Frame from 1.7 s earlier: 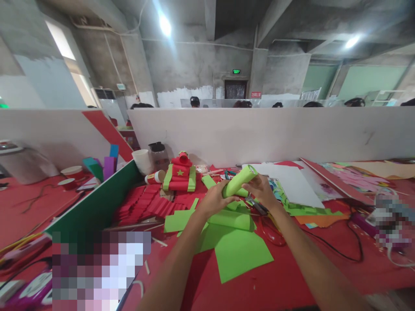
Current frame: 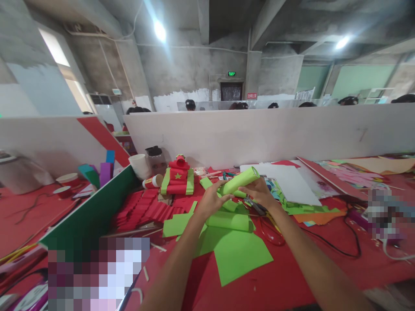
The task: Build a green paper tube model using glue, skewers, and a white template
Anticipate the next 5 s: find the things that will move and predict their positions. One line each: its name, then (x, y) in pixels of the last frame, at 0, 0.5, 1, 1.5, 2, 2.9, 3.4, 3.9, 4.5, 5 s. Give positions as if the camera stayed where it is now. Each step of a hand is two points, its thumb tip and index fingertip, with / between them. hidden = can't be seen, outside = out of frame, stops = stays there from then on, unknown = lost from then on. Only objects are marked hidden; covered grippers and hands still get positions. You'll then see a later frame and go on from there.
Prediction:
green paper tube: (239, 181) (239, 179) (241, 176) (242, 183) (244, 182) (235, 183) (227, 178) (195, 187) (186, 205) (186, 205)
white paper template with red stamp: hidden hidden hidden hidden hidden hidden (252, 179) (249, 171) (237, 170) (213, 181)
left hand: (233, 196)/(230, 183) (233, 191)/(232, 188) (233, 194)/(231, 184) (231, 195)/(229, 181) (231, 195)/(228, 182) (226, 189)/(222, 178) (209, 178)/(207, 183) (187, 179)/(183, 177) (203, 176)/(201, 169) (211, 178)/(209, 176)
right hand: (239, 190)/(237, 181) (241, 180)/(240, 177) (245, 178)/(244, 173) (246, 191)/(244, 177) (247, 190)/(245, 176) (252, 183)/(250, 182) (255, 178)/(254, 179) (265, 173)/(265, 174) (254, 174)/(254, 175) (247, 197)/(248, 193)

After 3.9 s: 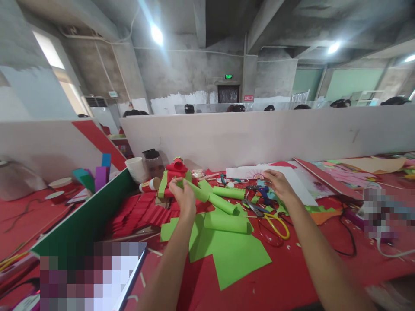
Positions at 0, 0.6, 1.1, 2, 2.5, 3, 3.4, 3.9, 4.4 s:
green paper tube: (193, 190) (184, 208) stops
white paper template with red stamp: (246, 173) (234, 171) (211, 183) (213, 188) (219, 187) (218, 189) stops
scissors with red and yellow handles: (268, 219) (268, 219) (268, 219) (265, 211) (236, 198) (235, 199) (233, 200) stops
left hand: (185, 182)/(181, 180) (201, 179)/(199, 172) (209, 180)/(207, 178) (211, 181)/(210, 178) (216, 180)/(216, 179) (217, 181)/(216, 181) (217, 181)/(217, 182) (220, 182)/(218, 182) (220, 183)/(220, 182)
right hand: (262, 174)/(262, 175) (251, 176)/(251, 177) (245, 199)/(246, 195) (266, 209)/(257, 199) (233, 195)/(229, 195) unknown

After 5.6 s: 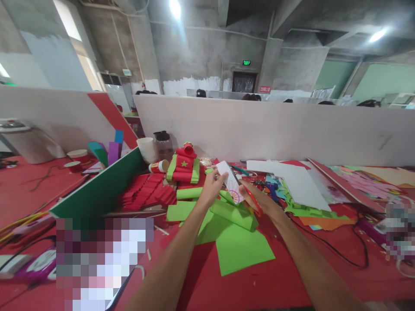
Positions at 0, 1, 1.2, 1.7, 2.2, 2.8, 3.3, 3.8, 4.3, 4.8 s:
white paper template with red stamp: (230, 182) (229, 182) (229, 181) (228, 180) (231, 182) (230, 182) (236, 183) (233, 182) (228, 177) (229, 169)
scissors with red and yellow handles: (248, 194) (244, 195) (244, 194) (243, 195) (245, 196) (245, 196) (261, 179) (251, 189) (271, 206) (276, 215)
left hand: (230, 173)/(229, 173) (229, 173)/(226, 176) (229, 173)/(227, 174) (229, 171)/(228, 172) (230, 172)/(229, 175) (231, 172)/(229, 174) (236, 175)/(235, 172) (231, 172)/(227, 169) (219, 170)/(210, 165) (220, 170)/(217, 169)
right hand: (238, 189)/(233, 191) (232, 185)/(234, 192) (233, 184)/(236, 193) (233, 185)/(231, 189) (235, 183)/(233, 192) (241, 178)/(233, 191) (255, 169)/(251, 180) (240, 183)/(244, 188) (269, 211)/(263, 200) (279, 224)/(267, 214)

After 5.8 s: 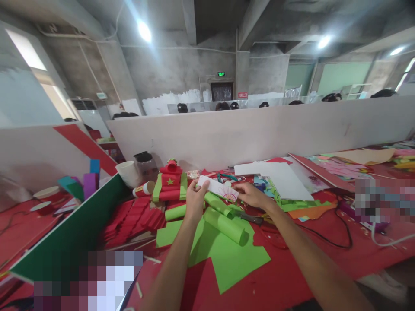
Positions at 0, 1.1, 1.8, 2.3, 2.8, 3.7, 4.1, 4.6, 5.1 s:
white paper template with red stamp: (218, 188) (214, 191) (214, 192) (214, 191) (213, 192) (212, 193) (214, 196) stops
blue hot glue gun: hidden (256, 183) (246, 163) (245, 161) (240, 164) (246, 173) (245, 176) (243, 176) (246, 175)
right hand: (234, 197)/(229, 199) (257, 189)/(260, 188) (251, 174)/(258, 176) (253, 173)/(256, 170) (246, 179)/(246, 170) (244, 176)/(243, 183) (243, 178)/(248, 189) (241, 179)/(248, 190) (243, 178)/(243, 186)

